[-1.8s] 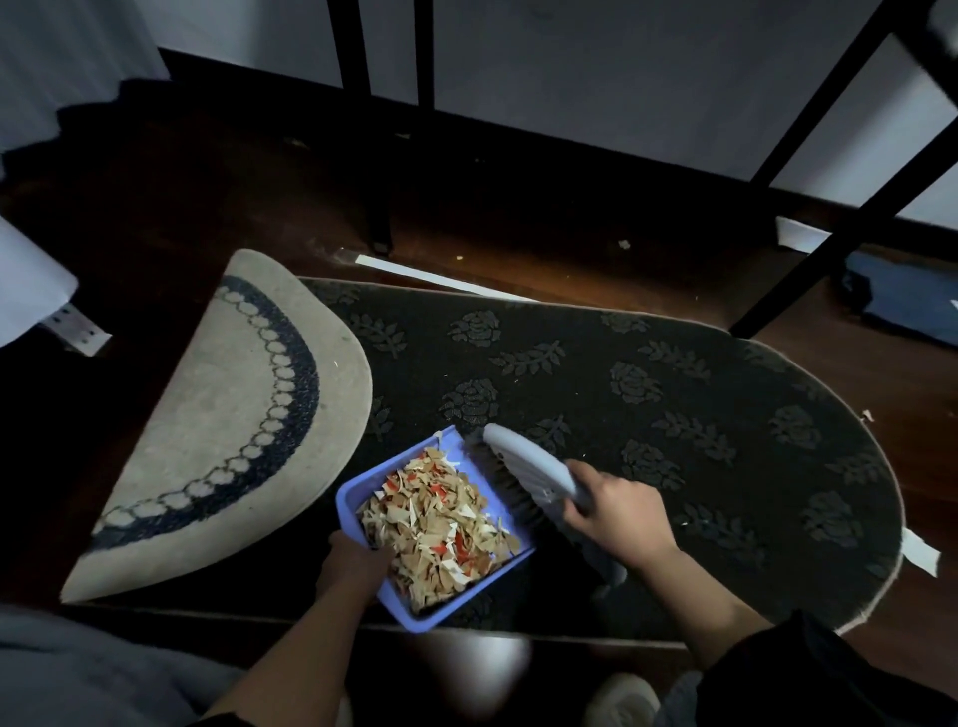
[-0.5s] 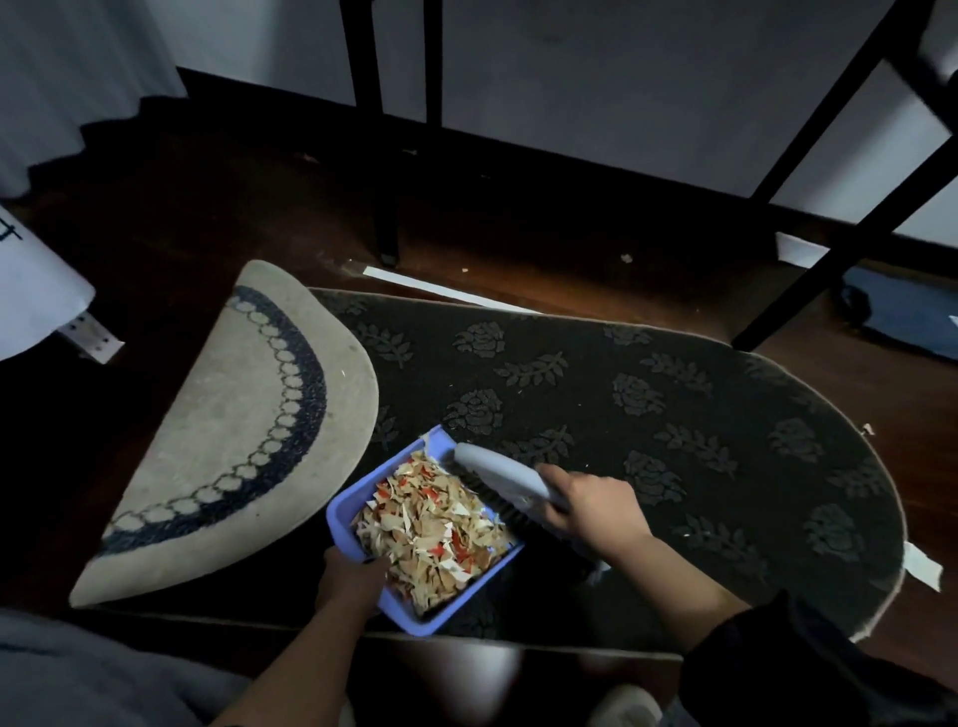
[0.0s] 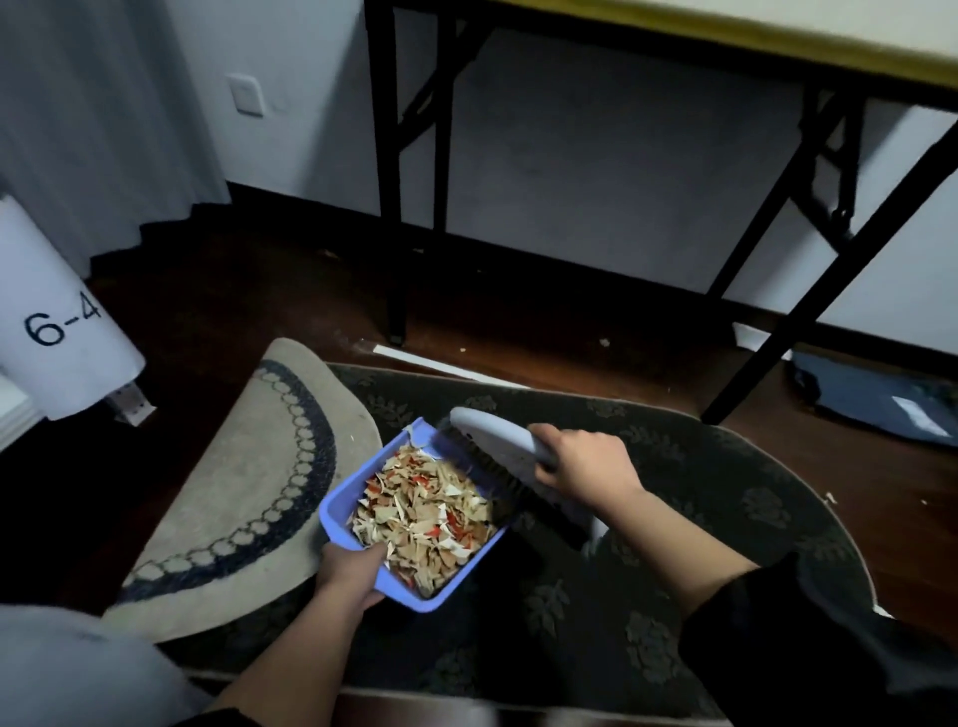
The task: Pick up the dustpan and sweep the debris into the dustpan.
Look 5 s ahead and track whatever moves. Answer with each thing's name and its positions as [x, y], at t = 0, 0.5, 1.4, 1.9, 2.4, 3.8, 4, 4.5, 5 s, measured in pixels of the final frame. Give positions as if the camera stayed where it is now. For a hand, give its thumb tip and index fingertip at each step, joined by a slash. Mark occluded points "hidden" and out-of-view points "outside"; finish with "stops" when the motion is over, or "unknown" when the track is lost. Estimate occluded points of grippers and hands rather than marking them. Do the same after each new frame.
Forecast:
blue plastic dustpan: [416, 514] [391, 440] [358, 509] [392, 591] [392, 595] [388, 585] [378, 543] [317, 441] outside
pale blue hand brush: [524, 468] [521, 372] [502, 400] [509, 490] [495, 537] [483, 535] [483, 497] [449, 380] [151, 328]
pile of paper scraps: [422, 516] [396, 444] [363, 511] [394, 592] [395, 597] [393, 584] [384, 544] [327, 443] outside
left hand: [385, 548]/[372, 541] [345, 469]/[334, 464] [304, 550]/[288, 542] [359, 607]/[324, 607] [350, 620]/[314, 616] [359, 608]/[322, 610] [340, 580]/[315, 580] [260, 475]/[245, 478] outside
right hand: [535, 456]/[529, 424] [528, 342]/[536, 307] [508, 374]/[514, 350] [516, 477]/[519, 465] [498, 522]/[492, 498] [490, 523]/[485, 494] [491, 479]/[486, 450] [450, 347]/[447, 313] [95, 259]/[116, 220]

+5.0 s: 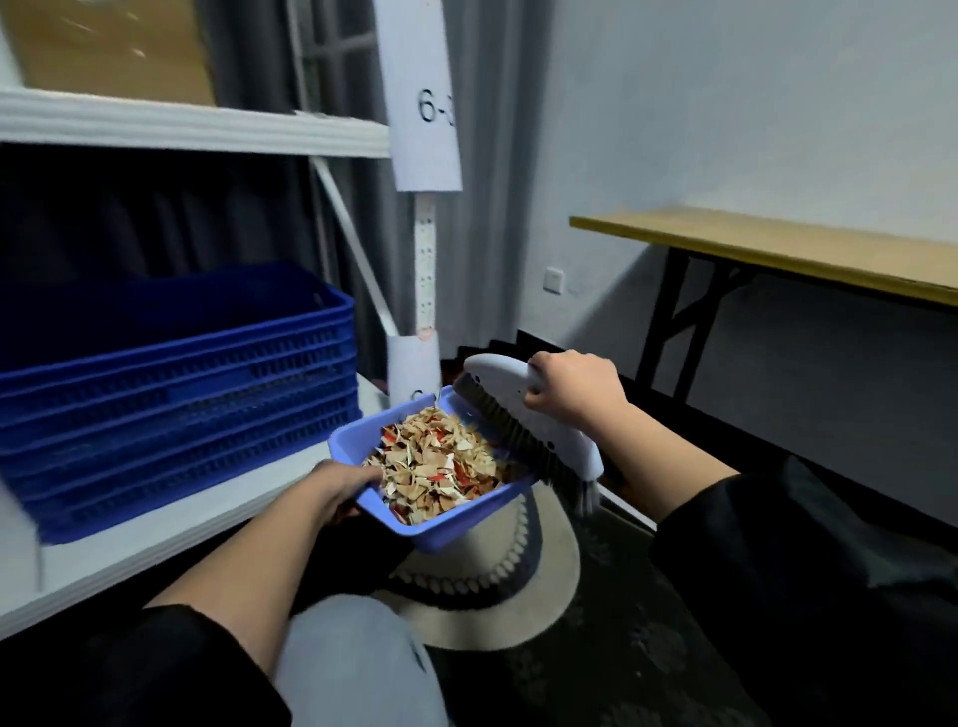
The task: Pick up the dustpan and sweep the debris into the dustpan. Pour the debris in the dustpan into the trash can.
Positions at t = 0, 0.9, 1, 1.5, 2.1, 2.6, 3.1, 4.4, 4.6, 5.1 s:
blue plastic dustpan: [431, 466] outside outside outside outside outside outside outside outside outside
pale blue hand brush: [531, 423] [96, 621] [74, 666] [91, 712] [143, 697] [158, 707] outside outside outside outside
pile of paper scraps: [434, 465] outside outside outside outside outside outside outside outside outside
left hand: [378, 485]/[372, 491] outside outside outside outside outside outside outside outside outside
right hand: [528, 388]/[536, 372] [60, 579]/[96, 543] [39, 617]/[75, 578] [73, 659]/[107, 630] [117, 644]/[153, 619] [129, 652]/[166, 623] [109, 693]/[139, 665] [106, 701]/[143, 670] [112, 694]/[143, 667] [69, 689]/[107, 659]

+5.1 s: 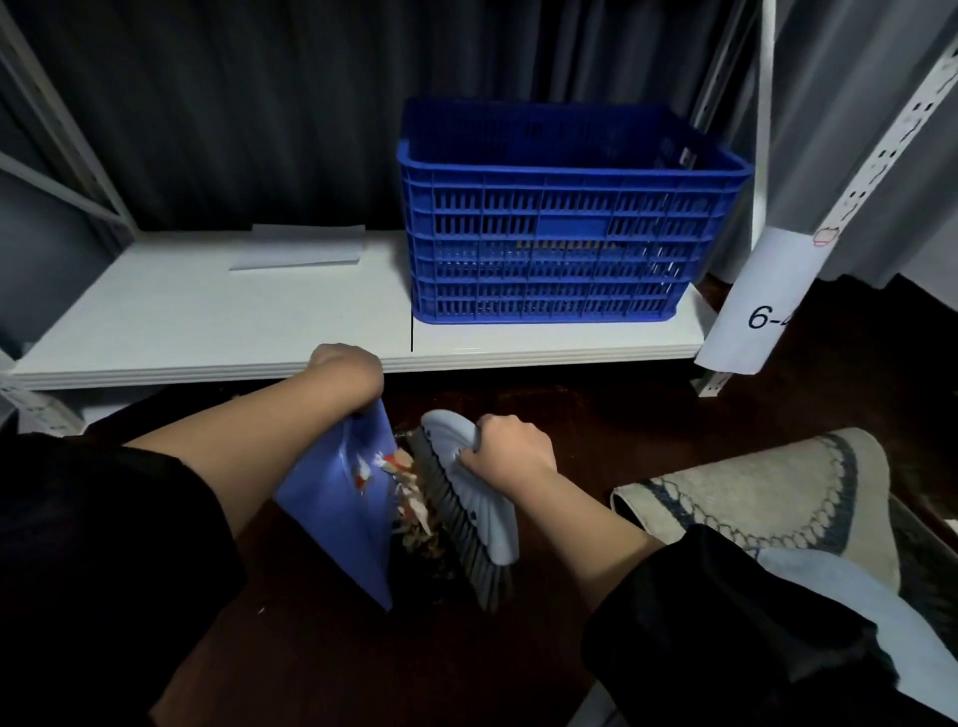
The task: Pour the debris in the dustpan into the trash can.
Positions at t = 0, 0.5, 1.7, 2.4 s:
blue plastic dustpan: [344, 495] [358, 493] [352, 484] [498, 433]
pale blue hand brush: [467, 496] [440, 498] [500, 499] [654, 450]
pile of paper scraps: [412, 510] hidden [437, 504] [437, 504]
left hand: [354, 409]/[353, 396] [370, 408]/[367, 382] [344, 401]/[342, 395] [450, 419]/[448, 408]
right hand: [466, 443]/[484, 434] [445, 455]/[451, 429] [495, 446]/[515, 437] [663, 426]/[682, 420]

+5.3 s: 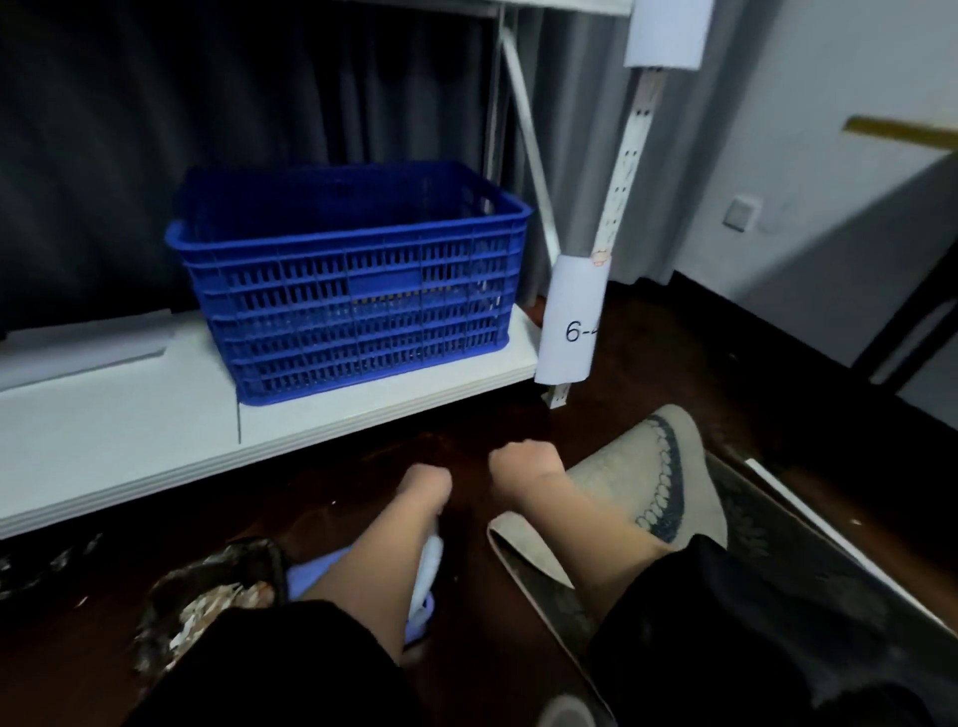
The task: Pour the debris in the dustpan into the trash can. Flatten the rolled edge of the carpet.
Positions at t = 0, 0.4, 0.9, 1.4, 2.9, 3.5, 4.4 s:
dark floral oval carpet: [771, 555] [771, 555] [771, 555] [771, 555] [848, 604] [833, 545] [698, 472]
left hand: [440, 477]/[452, 488] [611, 378]/[595, 384] [818, 442]/[748, 403] [682, 464]/[651, 437] [660, 566]/[628, 537] [654, 505]/[633, 483] [575, 441]/[569, 408]
right hand: [496, 471]/[493, 460] [685, 414]/[675, 412] [893, 491]/[889, 490] [750, 537]/[750, 526] [735, 583]/[788, 620] [712, 508]/[706, 518] [641, 464]/[660, 448]

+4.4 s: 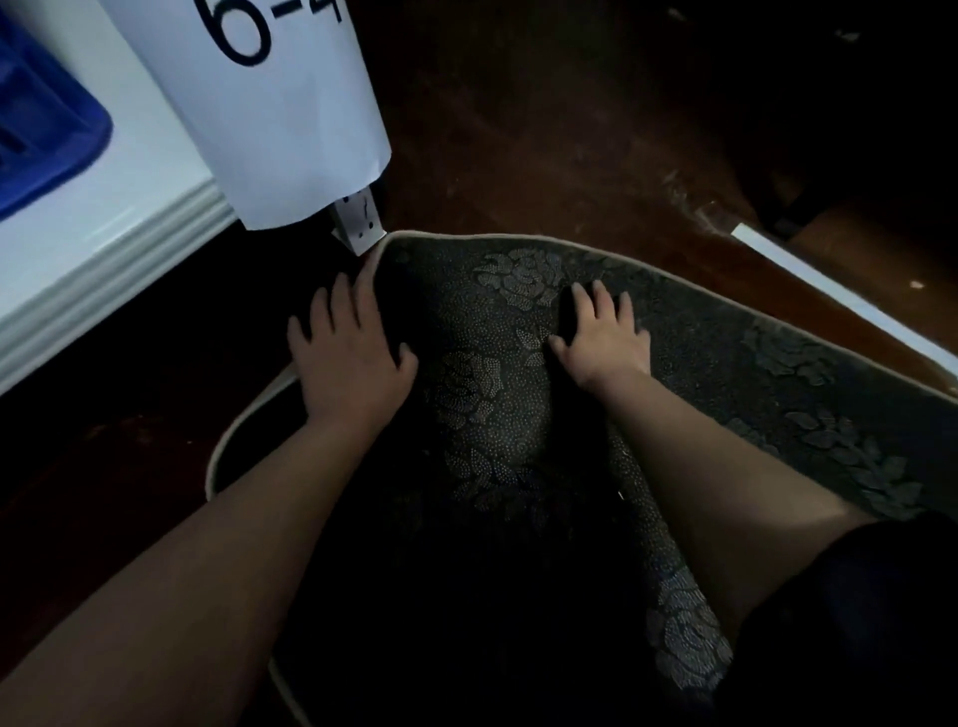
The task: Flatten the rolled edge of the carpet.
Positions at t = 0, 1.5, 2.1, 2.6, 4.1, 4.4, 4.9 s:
dark floral oval carpet: [748, 487] [629, 411] [687, 496] [710, 571] [753, 614] stops
left hand: [401, 347]/[364, 273] [294, 428]/[273, 379] [330, 531]/[304, 477] [381, 611]/[350, 550] [768, 646]/[709, 536] outside outside/[867, 678]
right hand: [550, 330]/[578, 279] [324, 324]/[340, 271] [327, 475]/[325, 423] [396, 587]/[397, 522] [957, 709]/[940, 633] outside outside

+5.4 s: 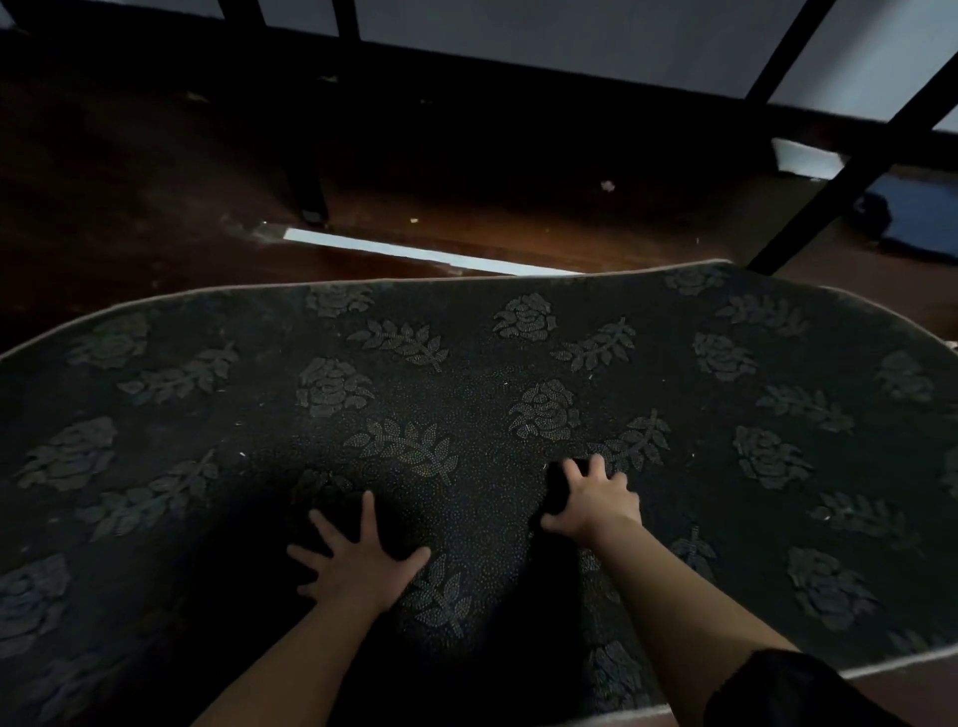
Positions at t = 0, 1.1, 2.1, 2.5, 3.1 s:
left hand: [434, 544]/[365, 490] [398, 537]/[366, 457] [383, 539]/[361, 454] [376, 532]/[359, 449] [371, 523]/[355, 484]
right hand: [538, 518]/[564, 463] [530, 564]/[579, 475] [516, 559]/[574, 478] [514, 558]/[573, 477] [550, 546]/[579, 487]

